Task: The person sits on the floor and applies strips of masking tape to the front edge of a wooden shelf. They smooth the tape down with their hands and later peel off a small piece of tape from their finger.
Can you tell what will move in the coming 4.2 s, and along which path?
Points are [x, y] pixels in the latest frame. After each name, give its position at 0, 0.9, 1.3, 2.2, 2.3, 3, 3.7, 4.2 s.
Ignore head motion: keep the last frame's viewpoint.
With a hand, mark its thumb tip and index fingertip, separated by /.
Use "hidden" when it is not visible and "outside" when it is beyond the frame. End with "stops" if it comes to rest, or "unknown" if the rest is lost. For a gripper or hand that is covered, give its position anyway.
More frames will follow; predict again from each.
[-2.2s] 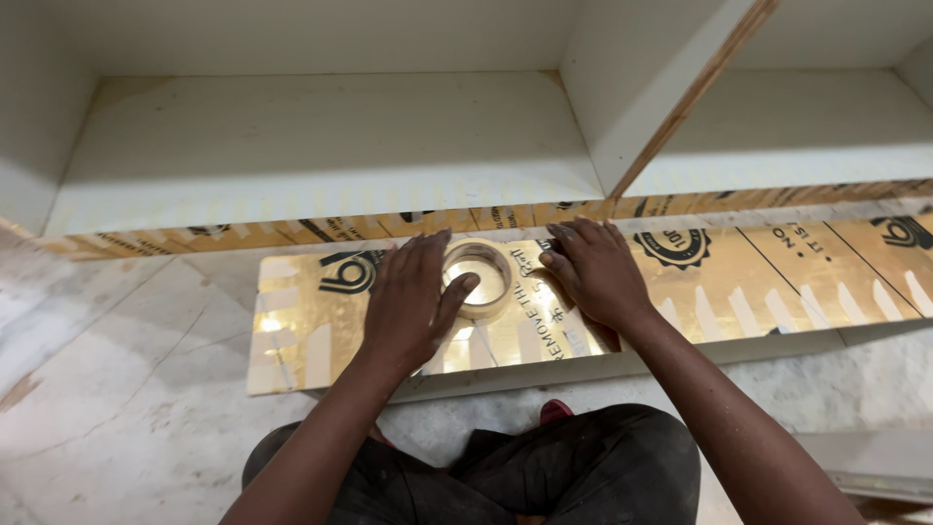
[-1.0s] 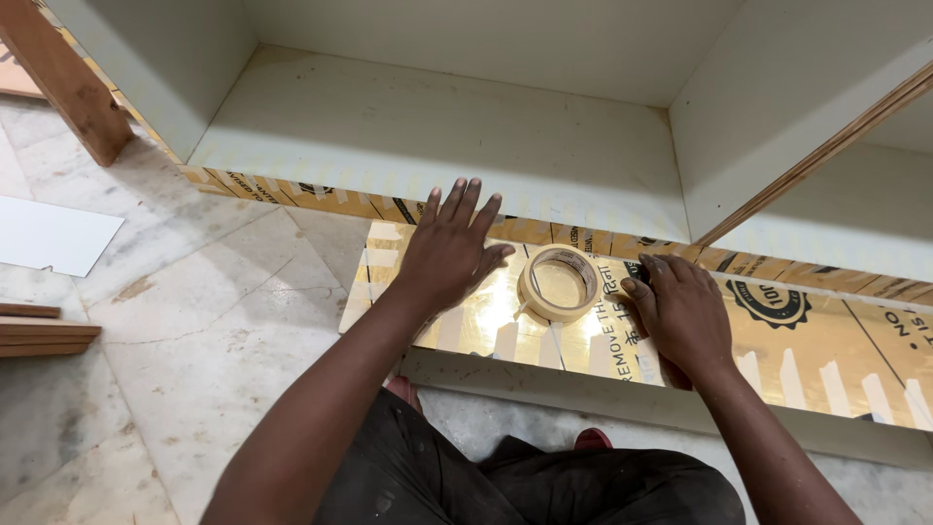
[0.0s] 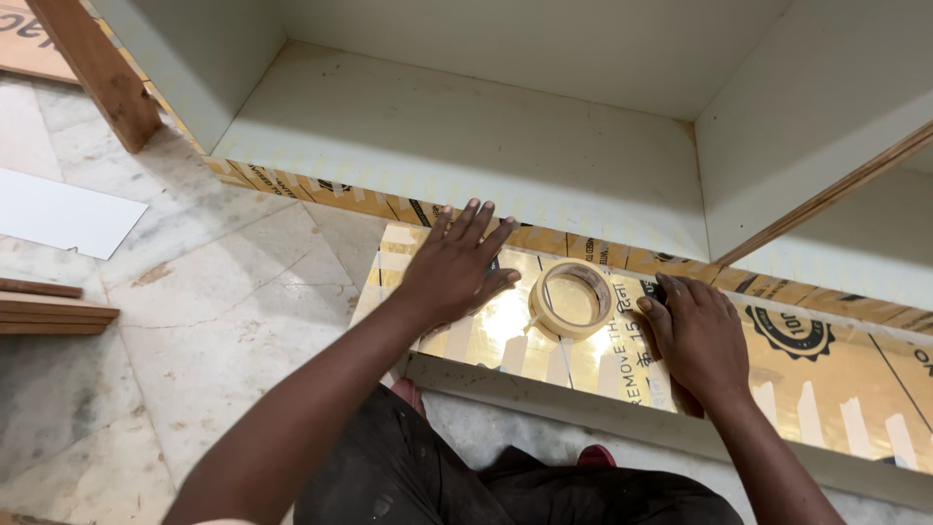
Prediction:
left hand: [518, 275]/[509, 219] [500, 267]/[489, 208] [533, 244]/[515, 191] [506, 266]/[483, 232] [505, 265]/[482, 235] [493, 267]/[472, 215] [447, 289]/[439, 237] [686, 427]/[709, 363]
right hand: [649, 300]/[666, 277] [652, 301]/[671, 279] [646, 295]/[660, 271] [651, 302]/[662, 274] [661, 282]/[677, 264] [753, 289]/[762, 297] [745, 334]/[779, 289] [815, 328]/[852, 288]

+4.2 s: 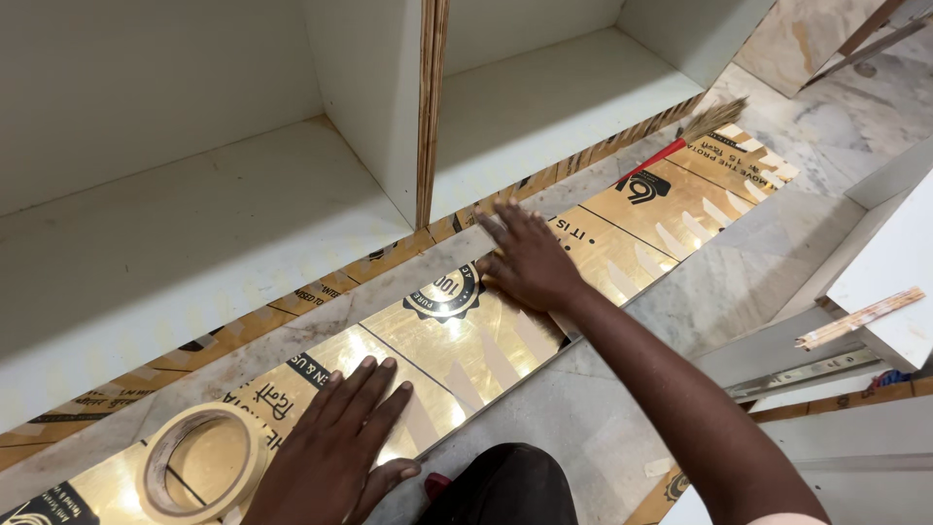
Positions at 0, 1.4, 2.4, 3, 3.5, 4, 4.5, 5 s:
long drawer with gold film-covered front panel: [488, 321] [488, 321] [488, 321] [488, 321] [488, 321] [488, 321] [488, 321] [518, 309]
left hand: [416, 466]/[404, 382] [426, 472]/[401, 387] [388, 425]/[388, 391] [391, 424]/[388, 398] [383, 415]/[381, 397] [399, 413]/[401, 382] [394, 411]/[395, 386] [417, 411]/[422, 367]
right hand: [478, 262]/[481, 210] [529, 201]/[547, 157] [458, 258]/[469, 202] [535, 195]/[560, 148] [470, 263]/[482, 195] [472, 259]/[478, 199] [465, 250]/[472, 194] [482, 229]/[512, 242]

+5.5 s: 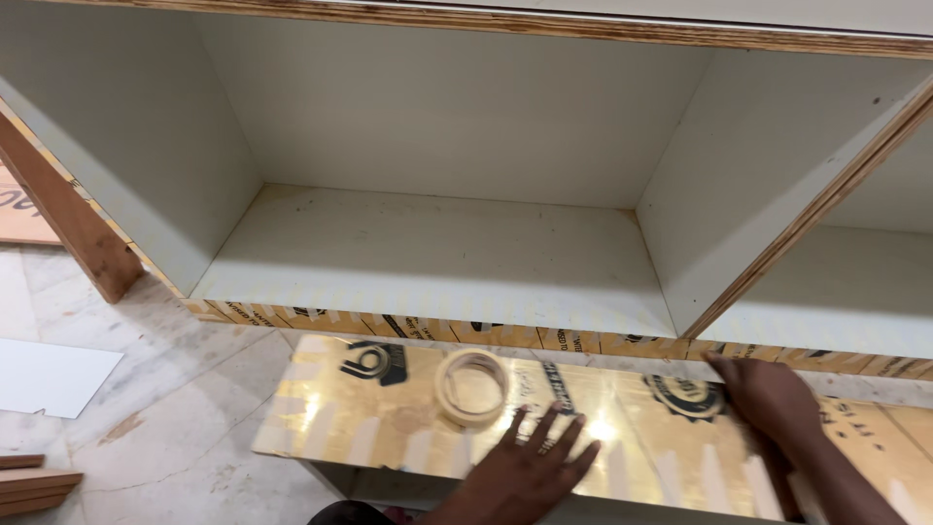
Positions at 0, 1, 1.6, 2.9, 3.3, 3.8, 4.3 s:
long drawer with gold film-covered front panel: [714, 445] [421, 408] [385, 393] stops
left hand: [568, 482]/[592, 441] [213, 433]/[252, 373] [585, 418]/[577, 368] [606, 456]/[609, 392] [610, 453]/[608, 388] [609, 445]/[610, 384] [614, 455]/[610, 394]
right hand: [713, 356]/[729, 392] [461, 370]/[476, 332] [589, 386]/[615, 338] [798, 399]/[834, 353] [677, 404]/[700, 347] [715, 371]/[741, 328] [777, 500]/[748, 439]

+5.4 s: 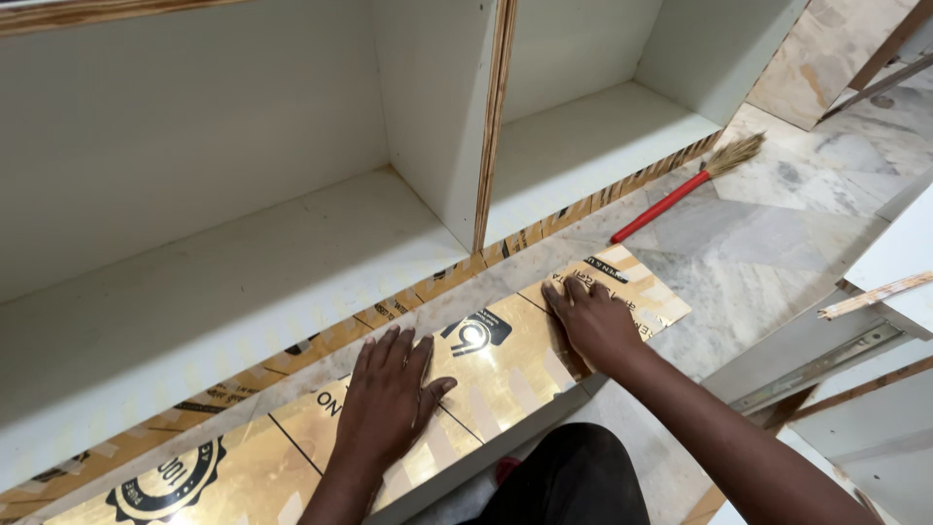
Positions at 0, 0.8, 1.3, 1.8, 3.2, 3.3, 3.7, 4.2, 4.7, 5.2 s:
left hand: [449, 384]/[424, 344] [449, 382]/[422, 342] [448, 384]/[421, 342] [442, 378]/[415, 341] [442, 379]/[413, 342] [442, 379]/[413, 343] [441, 380]/[414, 343] [468, 422]/[439, 363] [257, 498]/[223, 450] [315, 445]/[267, 398]
right hand: [572, 320]/[548, 281] [560, 334]/[537, 299] [559, 340]/[533, 307] [621, 378]/[571, 359] [618, 420]/[573, 375] [627, 427]/[580, 385] [615, 389]/[565, 351] [560, 340]/[552, 324] [553, 335]/[547, 311] [549, 341]/[539, 317]

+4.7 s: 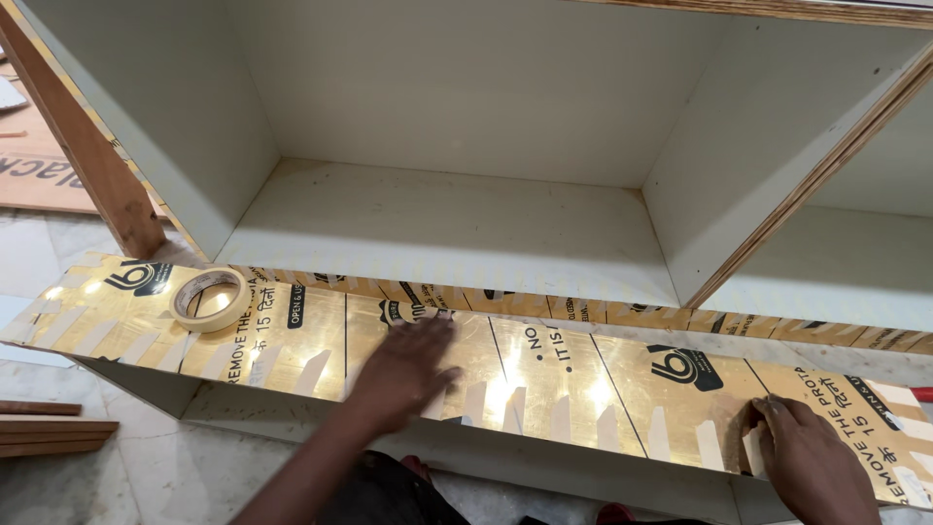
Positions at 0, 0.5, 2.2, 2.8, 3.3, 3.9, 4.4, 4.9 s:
left hand: [458, 371]/[449, 325] [509, 365]/[491, 310] [390, 372]/[359, 321] [495, 398]/[480, 337] [488, 409]/[482, 352] [483, 407]/[481, 352] [500, 420]/[494, 357] [495, 418]/[491, 357]
right hand: [763, 428]/[768, 402] [754, 431]/[753, 402] [646, 357]/[655, 330] [591, 446]/[592, 392] [772, 416]/[806, 377] [877, 429]/[887, 403] [857, 429]/[865, 403] [818, 409]/[865, 381]

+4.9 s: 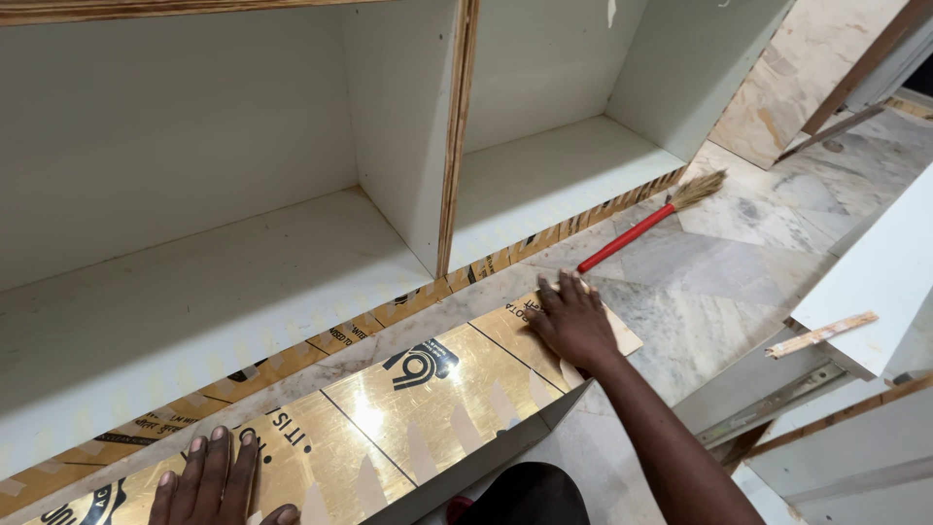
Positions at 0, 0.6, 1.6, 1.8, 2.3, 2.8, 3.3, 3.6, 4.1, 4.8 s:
left hand: [283, 506]/[249, 445] [293, 488]/[266, 424] [289, 492]/[257, 436] [288, 490]/[257, 431] [297, 477]/[260, 418] [293, 464]/[264, 410] [266, 426]/[238, 388] [287, 396]/[247, 363] [279, 378]/[248, 349] [226, 369]/[197, 347]
right hand: [521, 315]/[539, 275] [361, 501]/[336, 426] [362, 480]/[340, 412] [454, 310]/[468, 266] [471, 313]/[494, 275] [322, 390]/[323, 341] [336, 388]/[329, 360] [335, 392]/[324, 358] [343, 383]/[347, 342] [344, 378]/[352, 338]

